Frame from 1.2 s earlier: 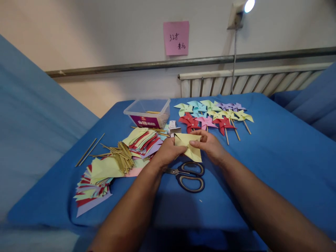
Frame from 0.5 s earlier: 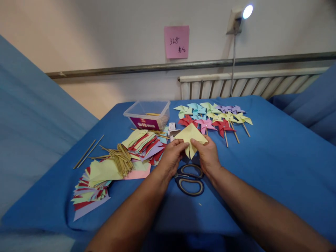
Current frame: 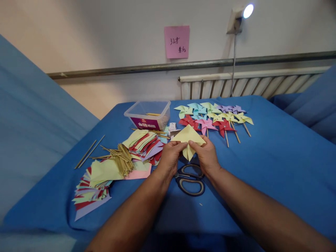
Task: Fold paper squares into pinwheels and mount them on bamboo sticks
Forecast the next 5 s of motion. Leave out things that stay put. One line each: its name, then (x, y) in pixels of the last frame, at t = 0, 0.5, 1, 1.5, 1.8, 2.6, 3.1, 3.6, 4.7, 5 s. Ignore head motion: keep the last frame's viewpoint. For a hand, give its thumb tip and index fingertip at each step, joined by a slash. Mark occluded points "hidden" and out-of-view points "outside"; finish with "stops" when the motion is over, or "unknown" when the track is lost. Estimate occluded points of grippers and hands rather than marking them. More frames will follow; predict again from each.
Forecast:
yellow paper pinwheel: (188, 140) (180, 136) (185, 137) (186, 137) (186, 137) (191, 152) (191, 143) (183, 138) (187, 142) (187, 142)
left hand: (189, 143)/(185, 146) (181, 140)/(181, 136) (186, 142)/(185, 142) (188, 143)/(186, 141) (188, 143)/(186, 143) (185, 156)/(185, 156) (191, 146)/(191, 142) (182, 141)/(182, 135) (189, 145)/(187, 140) (190, 145)/(187, 141)
right hand: (190, 141)/(194, 137) (185, 149)/(185, 145) (191, 142)/(191, 145) (191, 143)/(192, 145) (191, 143)/(192, 146) (187, 153)/(189, 143) (192, 141)/(195, 138) (193, 146)/(196, 129) (191, 144)/(192, 146) (191, 144)/(192, 147)

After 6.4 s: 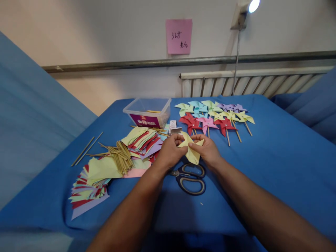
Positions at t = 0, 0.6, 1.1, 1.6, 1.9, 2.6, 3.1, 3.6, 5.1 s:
yellow paper pinwheel: (191, 148) (191, 142) (184, 139) (182, 139) (182, 139) (184, 139) (184, 140) (189, 145) (189, 143)
left hand: (189, 149)/(186, 140) (193, 143)/(193, 141) (184, 138)/(184, 133) (184, 139)/(184, 134) (183, 139)/(182, 134) (187, 141)/(185, 138) (188, 142)/(186, 138) (192, 148)/(192, 148) (190, 147)/(184, 148)
right hand: (187, 144)/(191, 139) (191, 139)/(196, 135) (194, 145)/(191, 135) (192, 144)/(188, 142) (187, 148)/(185, 145) (188, 142)/(190, 146) (187, 142)/(191, 147) (189, 142)/(191, 139) (190, 142)/(194, 138)

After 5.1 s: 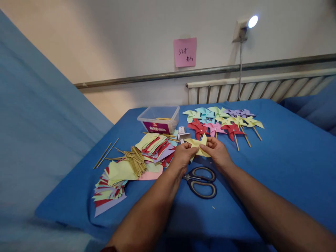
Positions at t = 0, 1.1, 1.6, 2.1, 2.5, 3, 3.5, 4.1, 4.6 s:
yellow paper pinwheel: (199, 146) (177, 132) (177, 132) (178, 133) (181, 133) (188, 137) (190, 137) (190, 138) (199, 139)
small metal thumbtack: hidden hidden hidden hidden hidden (200, 153) (202, 148) (205, 141) (201, 143)
left hand: (200, 150)/(194, 151) (179, 133)/(176, 133) (179, 134)/(177, 132) (180, 135)/(177, 133) (183, 135)/(180, 134) (192, 138)/(187, 138) (192, 138)/(188, 138) (192, 138)/(187, 140) (199, 143)/(196, 145)
right hand: (200, 145)/(203, 142) (187, 143)/(185, 143) unknown

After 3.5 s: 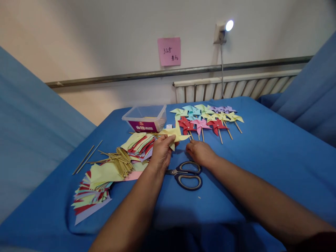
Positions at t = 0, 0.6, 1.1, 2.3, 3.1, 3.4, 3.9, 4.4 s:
yellow paper pinwheel: (175, 135) (175, 136) (183, 136) (185, 137) (186, 136) stops
small metal thumbtack: (189, 145) (191, 139) (185, 140) stops
left hand: (177, 136)/(174, 136) (177, 136)/(173, 138) (184, 140)/(181, 142) (187, 141)/(184, 143) (187, 141)/(185, 140) (188, 142)/(184, 141) stops
right hand: (188, 150)/(188, 152) (193, 141)/(191, 142) (188, 141)/(185, 142) (190, 141)/(188, 141) (188, 140)/(191, 134) (186, 141)/(188, 138) stops

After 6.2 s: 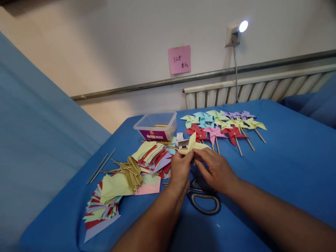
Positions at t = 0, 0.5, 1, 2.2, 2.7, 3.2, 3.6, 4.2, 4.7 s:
yellow paper pinwheel: (192, 146) (196, 151) (200, 153) (149, 137) (158, 138) (183, 144) (185, 143) (192, 144) (192, 144)
bamboo stick: hidden hidden hidden hidden (187, 149) (199, 150) (201, 170) (201, 171) (200, 173)
left hand: (197, 152)/(194, 153) (200, 153)/(196, 152) (205, 156)/(200, 151) (153, 140)/(150, 140) (162, 140)/(159, 140) (186, 144)/(183, 144) (189, 147)/(186, 145) (195, 149)/(193, 147) (193, 148)/(192, 149)
right hand: (198, 162)/(191, 152) (205, 150)/(205, 148) (203, 152)/(204, 155) (170, 150)/(170, 149) (192, 144)/(194, 147) (205, 142)/(206, 145) (199, 150)/(198, 157) (194, 157)/(196, 164) (194, 157)/(195, 164)

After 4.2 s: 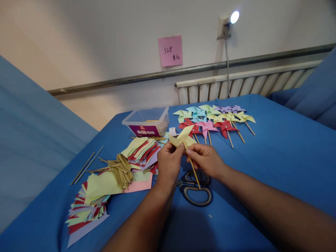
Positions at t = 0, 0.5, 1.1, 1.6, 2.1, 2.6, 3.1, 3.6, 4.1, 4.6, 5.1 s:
bamboo stick: (192, 165) (191, 167) (188, 167) (188, 167) (189, 167) (188, 167) (185, 169) (184, 173) (184, 175) (186, 167) (192, 160)
left hand: (186, 143)/(184, 142) (184, 142)/(183, 144) (185, 144)/(185, 146) (185, 144)/(185, 147) (184, 145)/(185, 149) (183, 144)/(183, 148) (184, 145)/(184, 150) (185, 146)/(185, 149) (185, 146)/(186, 151) (187, 146)/(186, 147) (185, 143)/(188, 139)
right hand: (185, 151)/(187, 158) (185, 151)/(186, 159) (184, 151)/(185, 158) (184, 153)/(187, 157) (183, 153)/(188, 157) (184, 152)/(187, 157) (184, 153)/(183, 157) (184, 153)/(185, 158) (184, 153)/(185, 158) (184, 150)/(187, 158) (189, 145)/(192, 152)

